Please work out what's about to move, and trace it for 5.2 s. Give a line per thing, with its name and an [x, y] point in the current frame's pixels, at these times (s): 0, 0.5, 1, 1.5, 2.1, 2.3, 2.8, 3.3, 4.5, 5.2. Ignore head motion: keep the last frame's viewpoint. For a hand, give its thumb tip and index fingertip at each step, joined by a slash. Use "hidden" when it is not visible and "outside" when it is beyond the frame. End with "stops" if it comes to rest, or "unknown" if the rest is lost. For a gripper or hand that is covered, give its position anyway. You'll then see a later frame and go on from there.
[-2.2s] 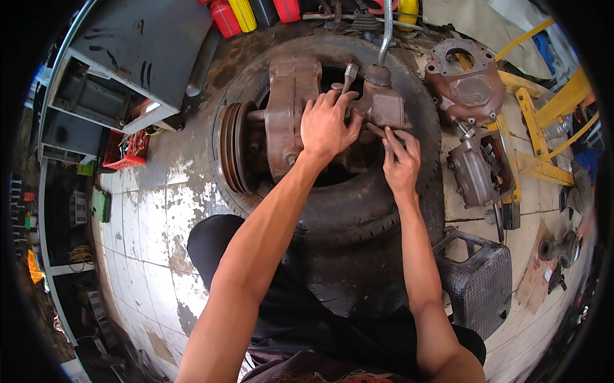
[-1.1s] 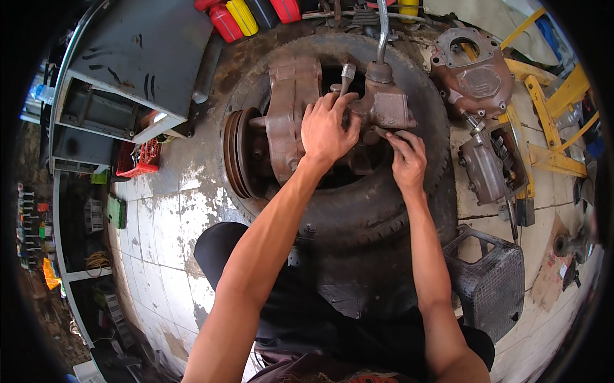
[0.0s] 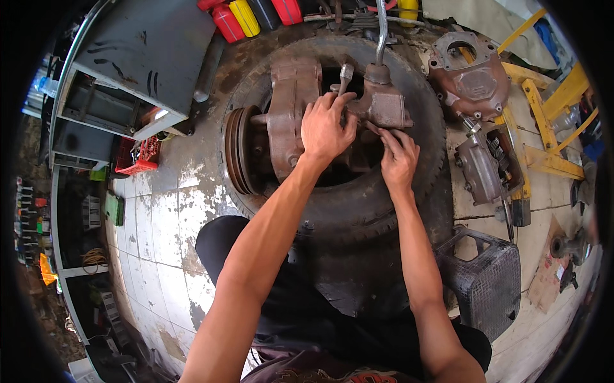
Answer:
thin flat metal scraper: [377, 131] [373, 126] [377, 122] [372, 128] [363, 138] [370, 124] [364, 132] [362, 134] [371, 116] [367, 118]
left hand: [352, 116]/[353, 95] [350, 108]/[351, 90] [353, 111]/[355, 92] [351, 113]/[354, 95] [328, 114]/[332, 95] [335, 112]/[338, 93] [329, 109]/[331, 92] [332, 110]/[334, 92] [339, 115]/[340, 95] [340, 122]/[339, 99]
right hand: [386, 142]/[382, 131] [382, 138]/[377, 125] [386, 138]/[374, 119] [384, 140]/[374, 124] [376, 142]/[366, 121] [367, 144]/[367, 119] [367, 136]/[362, 126] [359, 141]/[358, 130] [373, 131]/[373, 111] [368, 134]/[367, 114]

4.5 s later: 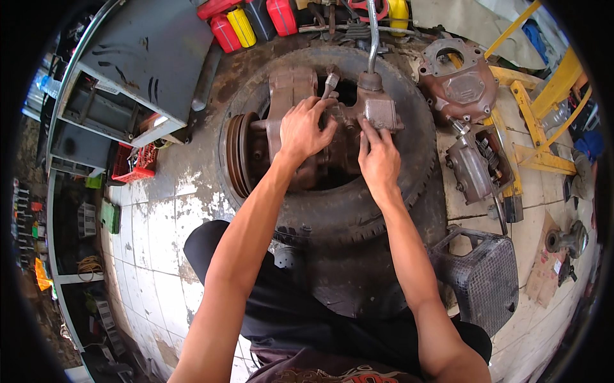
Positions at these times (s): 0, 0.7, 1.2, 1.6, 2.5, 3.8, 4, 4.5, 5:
thin flat metal scraper: [363, 122] [358, 123] [356, 112] [359, 125] [361, 105] [391, 123] [379, 118] [362, 129] [363, 130]
left hand: [332, 121]/[332, 102] [333, 127]/[332, 106] [334, 128]/[335, 107] [333, 128]/[333, 107] [336, 126]/[336, 105] [345, 119]/[349, 96] stops
right hand: [364, 136]/[364, 117] [360, 139]/[358, 120] [362, 130]/[358, 114] [362, 135]/[358, 120] [362, 115]/[360, 105] [393, 124]/[396, 121] [383, 120]/[383, 115] [363, 133]/[365, 126] [364, 135]/[365, 129]

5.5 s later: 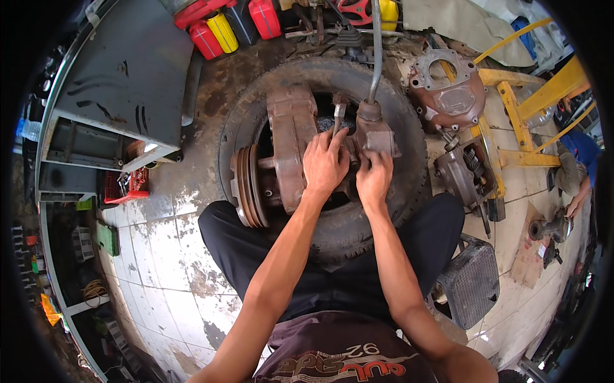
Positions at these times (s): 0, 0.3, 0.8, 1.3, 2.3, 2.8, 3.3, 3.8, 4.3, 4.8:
thin flat metal scraper: [361, 153] [361, 141] [360, 143] [359, 143] [362, 151] [363, 152] [362, 152] [362, 153] [363, 155] [363, 160]

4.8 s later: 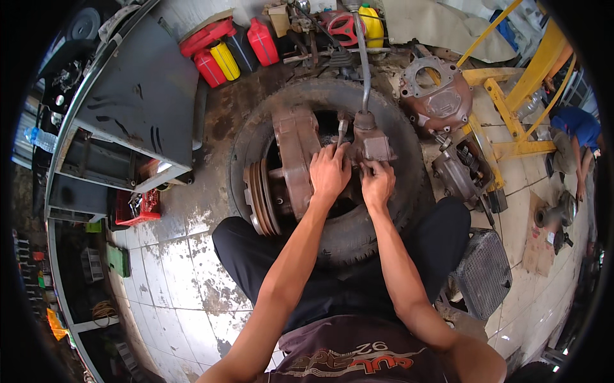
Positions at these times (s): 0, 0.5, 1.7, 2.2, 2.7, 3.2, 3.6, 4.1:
thin flat metal scraper: [364, 167] [362, 162] [364, 156] [362, 161] [361, 173] [357, 191] [350, 154] [363, 163]
left hand: [345, 159]/[347, 142] [342, 156]/[342, 138] [345, 156]/[345, 141] [346, 157]/[346, 140] [343, 157]/[345, 141] [337, 156]/[338, 139] [333, 154]/[337, 136] [336, 151]/[338, 136]
right hand: [361, 158]/[365, 158] [360, 159]/[363, 157] [364, 174]/[365, 154] [364, 173]/[362, 156] [366, 185]/[358, 171] [371, 194]/[359, 187] [358, 164]/[351, 152] [365, 174]/[362, 161]

